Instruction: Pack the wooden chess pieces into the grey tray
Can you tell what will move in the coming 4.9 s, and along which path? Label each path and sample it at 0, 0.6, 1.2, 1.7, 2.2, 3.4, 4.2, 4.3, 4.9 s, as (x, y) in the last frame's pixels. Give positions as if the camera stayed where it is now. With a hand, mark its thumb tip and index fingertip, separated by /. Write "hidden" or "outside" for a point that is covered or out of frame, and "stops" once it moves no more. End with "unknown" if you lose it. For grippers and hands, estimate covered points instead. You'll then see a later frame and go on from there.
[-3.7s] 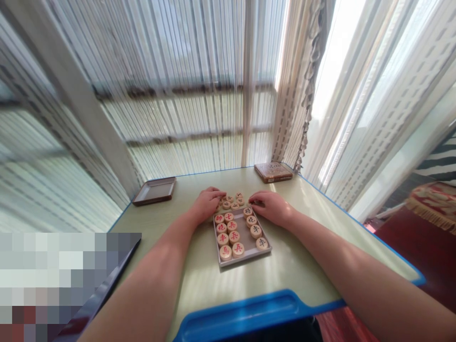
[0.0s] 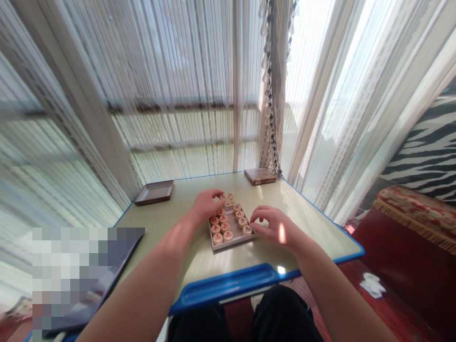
round wooden chess piece with black character: (222, 199) (219, 192) (224, 196) (228, 195) (227, 196) (231, 210) stops
left hand: (226, 200)/(226, 195) (221, 192)/(221, 188) (226, 197)/(225, 193) (228, 196)/(228, 192) (226, 197)/(227, 194) (218, 200)/(228, 200) (205, 193)/(215, 191) (207, 196)/(214, 195) (215, 201)/(217, 199)
right hand: (256, 224)/(253, 227) (237, 201)/(232, 201) (233, 195)/(229, 191) (230, 197)/(226, 191) (230, 198)/(226, 194) (232, 214)/(231, 214) (227, 206)/(228, 204) (230, 195)/(228, 196) (240, 197)/(234, 196)

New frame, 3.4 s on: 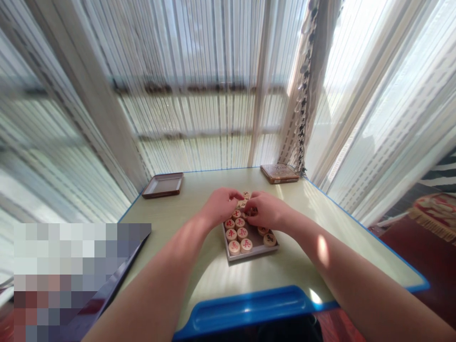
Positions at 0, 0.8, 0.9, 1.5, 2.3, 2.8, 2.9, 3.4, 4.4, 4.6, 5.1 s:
round wooden chess piece with black character: hidden hidden hidden hidden (258, 198) (262, 196) (262, 199) (261, 200) (261, 199) (258, 196) (247, 209)
left hand: (234, 200)/(244, 201) (218, 191)/(229, 189) (220, 193)/(227, 192) (229, 200)/(230, 197) (217, 194)/(223, 194) (219, 192)/(222, 193) (219, 192)/(222, 193) (221, 192)/(225, 193) (223, 191)/(228, 194) (223, 192)/(227, 194) (221, 193)/(226, 186)
right hand: (249, 217)/(247, 217) (244, 208)/(243, 205) (247, 195)/(244, 195) (257, 196)/(249, 195) (256, 200)/(256, 194) (260, 203)/(259, 193) (263, 202)/(260, 196) (260, 202)/(261, 197) (262, 202)/(260, 199) (258, 202)/(256, 198) (250, 214)/(246, 208)

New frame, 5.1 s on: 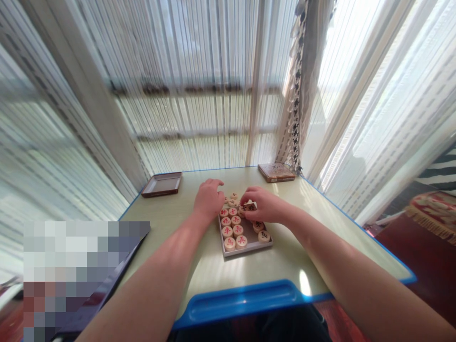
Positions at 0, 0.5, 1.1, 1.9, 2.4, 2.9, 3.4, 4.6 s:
round wooden chess piece with black character: hidden hidden (223, 199) (235, 192) (240, 193) (244, 197) (244, 199) (246, 219)
left hand: (218, 192)/(223, 185) (219, 194)/(225, 191) (226, 197)/(226, 196) (237, 192)/(237, 185) (241, 197)/(243, 192) (246, 202)/(244, 205) (246, 200)/(243, 207) (238, 194)/(235, 203)
right hand: (246, 213)/(243, 207) (244, 215)/(239, 209) (247, 208)/(240, 197) (243, 201)/(238, 194) (244, 198)/(241, 192) (247, 196)/(246, 193) (246, 203)/(243, 196) (250, 227)/(246, 225)

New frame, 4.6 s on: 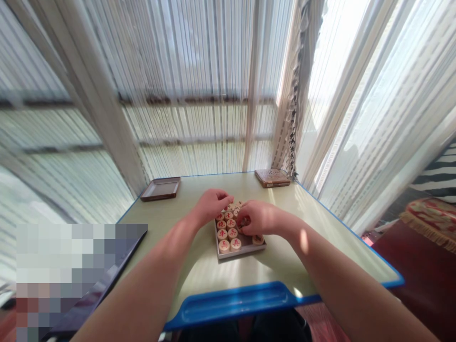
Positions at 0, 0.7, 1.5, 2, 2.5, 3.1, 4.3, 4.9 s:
round wooden chess piece with black character: hidden hidden (253, 201) (238, 220) stops
left hand: (233, 199)/(231, 208) (217, 197)/(222, 191) (213, 204)/(219, 197) (220, 200)/(227, 198) (221, 200)/(230, 200) (218, 198)/(225, 196) (215, 203)/(212, 205) (219, 196)/(218, 196)
right hand: (245, 230)/(241, 229) (244, 206)/(239, 206) (251, 204)/(250, 202) (241, 224)/(235, 220) (240, 226)/(235, 221) (240, 226)/(236, 221) (244, 198)/(238, 191) (239, 205)/(236, 200)

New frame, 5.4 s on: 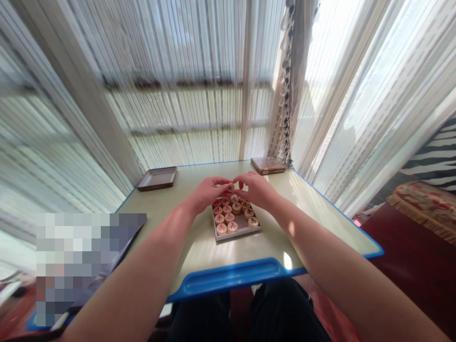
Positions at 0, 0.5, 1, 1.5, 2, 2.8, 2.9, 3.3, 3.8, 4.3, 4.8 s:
round wooden chess piece with black character: (232, 186) (236, 186) (242, 212) (240, 225) stops
round wooden chess piece with black character: hidden hidden hidden hidden hidden hidden hidden hidden (210, 189) (233, 184) (234, 184)
left hand: (234, 185)/(235, 184) (237, 183)/(236, 186) (232, 175)/(228, 187) (234, 178)/(229, 191) (227, 172)/(234, 185) unknown
right hand: (234, 191)/(233, 185) (237, 190)/(237, 185) (246, 218)/(244, 210) (247, 228)/(242, 222) (247, 224)/(240, 223) (244, 222)/(237, 224) (242, 216)/(237, 217) (245, 185)/(243, 187) (242, 188)/(239, 188) (237, 187)/(235, 182) (236, 188)/(235, 182)

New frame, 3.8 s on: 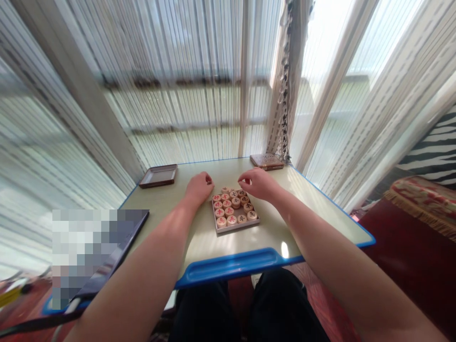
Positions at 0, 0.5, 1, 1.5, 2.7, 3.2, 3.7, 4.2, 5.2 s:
round wooden chess piece with black character: (211, 184) (233, 178) (234, 179) (241, 201) (239, 209) stops
left hand: (215, 184)/(213, 182) (235, 182)/(232, 173) (237, 183)/(234, 175) (223, 183)/(224, 179) (225, 186)/(226, 185) (226, 185)/(226, 182) (225, 187)/(227, 183) (222, 187)/(226, 187) (224, 187)/(222, 184)
right hand: (242, 183)/(239, 183) (237, 181)/(235, 177) (236, 182)/(234, 177) (242, 205)/(240, 198) (239, 209)/(241, 209) (241, 209)/(237, 210) (239, 211)/(236, 211) (242, 209)/(237, 209) (242, 204)/(239, 203)

